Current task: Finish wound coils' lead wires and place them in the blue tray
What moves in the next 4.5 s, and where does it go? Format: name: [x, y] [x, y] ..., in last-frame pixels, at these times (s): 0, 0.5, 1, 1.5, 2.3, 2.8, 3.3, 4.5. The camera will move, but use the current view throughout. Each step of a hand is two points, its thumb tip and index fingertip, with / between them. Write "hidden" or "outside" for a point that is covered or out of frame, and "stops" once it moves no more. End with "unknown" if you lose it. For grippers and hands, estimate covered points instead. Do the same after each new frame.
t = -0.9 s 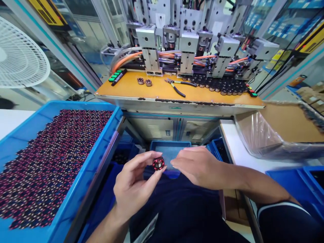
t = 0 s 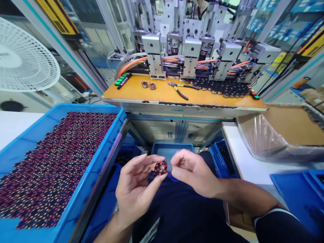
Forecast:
red-wire wound coil: [161, 168] [164, 171] [168, 175] [174, 186] [167, 181] [166, 184] [166, 185] [165, 183]
left hand: [164, 176]/[146, 156] [167, 185]/[164, 165] [169, 182]/[168, 169] [176, 192]/[178, 173] [169, 188]/[168, 173] [169, 196]/[169, 175] [171, 200]/[170, 182] [170, 195]/[168, 176]
right hand: [165, 175]/[172, 170] [167, 175]/[174, 171] [173, 175]/[179, 175] [165, 183]/[168, 181] [173, 174]/[172, 179] [174, 179]/[174, 185] [175, 183]/[174, 188] [172, 182]/[171, 183]

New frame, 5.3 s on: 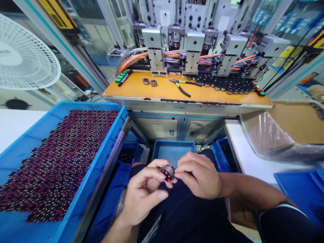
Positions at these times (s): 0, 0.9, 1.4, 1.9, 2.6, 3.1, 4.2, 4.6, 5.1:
red-wire wound coil: [168, 173] [166, 182] [172, 173] [174, 187] [162, 175] [168, 169] [168, 164] [170, 164] [166, 165]
left hand: [168, 193]/[164, 181] [165, 223]/[155, 190] [168, 194]/[173, 170] [158, 198]/[175, 181] [165, 195]/[159, 178] [167, 173]/[171, 167] [155, 161]/[155, 158] [170, 174]/[166, 159] [166, 173]/[167, 163]

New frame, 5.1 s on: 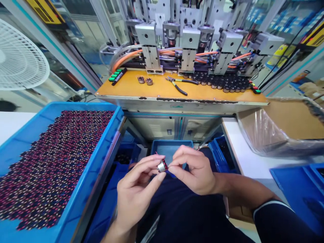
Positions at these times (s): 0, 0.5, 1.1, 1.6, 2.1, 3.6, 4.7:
red-wire wound coil: [162, 165] [165, 167] [157, 169] [142, 169] [148, 161] [149, 170] [152, 170]
green and black cutting pliers: [177, 84] [177, 84] [177, 84] [177, 87] [182, 167] [181, 177] [176, 180]
left hand: [163, 174]/[162, 164] [163, 174]/[166, 168] [156, 178]/[160, 176] [143, 177]/[144, 173] [147, 168]/[148, 164] [150, 176]/[140, 175] [151, 180]/[136, 172]
right hand: [167, 169]/[168, 172] [182, 164]/[175, 160] [171, 103]/[173, 100] [173, 96]/[181, 89] [188, 179]/[174, 160] [187, 196]/[172, 184] [189, 202]/[163, 182]

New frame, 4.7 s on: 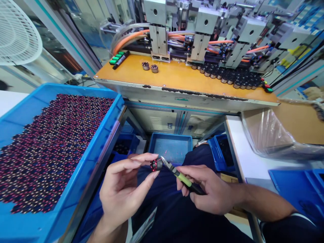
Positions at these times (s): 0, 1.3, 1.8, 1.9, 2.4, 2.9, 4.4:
red-wire wound coil: [156, 165] [115, 187] outside outside hidden hidden hidden
green and black cutting pliers: [181, 177] [180, 66] [179, 69] [178, 69] [177, 67] [177, 70] [179, 72]
copper-wire wound coil: [154, 68] [154, 68] [154, 68] [154, 68] [154, 68] [154, 68] [131, 154]
left hand: [154, 174]/[141, 165] [119, 196]/[120, 179] outside [6, 203]/[2, 199] [28, 140]/[10, 126] [149, 56]/[144, 53] [146, 155]/[99, 132]
right hand: [192, 199]/[168, 178] [178, 73]/[181, 66] [180, 77]/[183, 72] unknown

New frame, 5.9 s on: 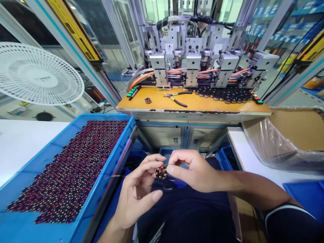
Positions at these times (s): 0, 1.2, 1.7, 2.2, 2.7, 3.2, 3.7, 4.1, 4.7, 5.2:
copper-wire wound coil: [161, 172] [165, 183] [168, 182] [164, 185] [163, 187] [162, 189] [160, 183] [163, 177] [166, 180] [166, 171]
left hand: [164, 186]/[163, 165] [165, 191]/[163, 173] [171, 190]/[167, 176] [167, 199]/[165, 178] [170, 203]/[165, 180] [162, 206]/[167, 183] [166, 198]/[165, 177] [165, 184]/[167, 175] [148, 182]/[163, 164] [167, 188]/[161, 178]
right hand: [166, 171]/[171, 175] [155, 170]/[164, 171] [173, 177]/[173, 180] [173, 178]/[173, 185] [173, 188]/[174, 193] [170, 192]/[169, 189] [169, 184]/[166, 185] [170, 181]/[170, 181] [174, 183]/[170, 183] [174, 173]/[173, 173]

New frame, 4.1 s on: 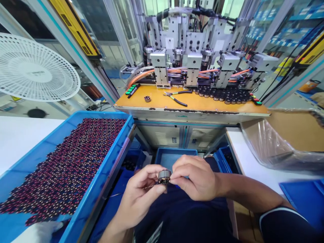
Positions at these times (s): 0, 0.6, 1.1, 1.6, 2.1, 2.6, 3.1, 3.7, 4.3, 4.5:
copper-wire wound coil: [164, 177] [166, 180] [166, 170] [168, 179] [164, 182] [159, 174] [164, 173] [158, 167] [159, 165] [167, 161]
left hand: [166, 184]/[168, 174] [149, 182]/[164, 163] [167, 188]/[162, 178] [168, 184]/[174, 179] [150, 184]/[165, 170] [159, 191]/[146, 188] [161, 175]/[165, 168] [161, 174]/[150, 168] [156, 170]/[151, 167] [141, 164]/[134, 156]
right hand: [172, 181]/[172, 180] [176, 183]/[172, 183] [176, 172]/[175, 173] [176, 185]/[174, 184] [173, 182]/[172, 182] [170, 169]/[170, 171] [169, 171]/[169, 174] [167, 164]/[168, 170] [160, 177]/[157, 169] [168, 163]/[167, 156]

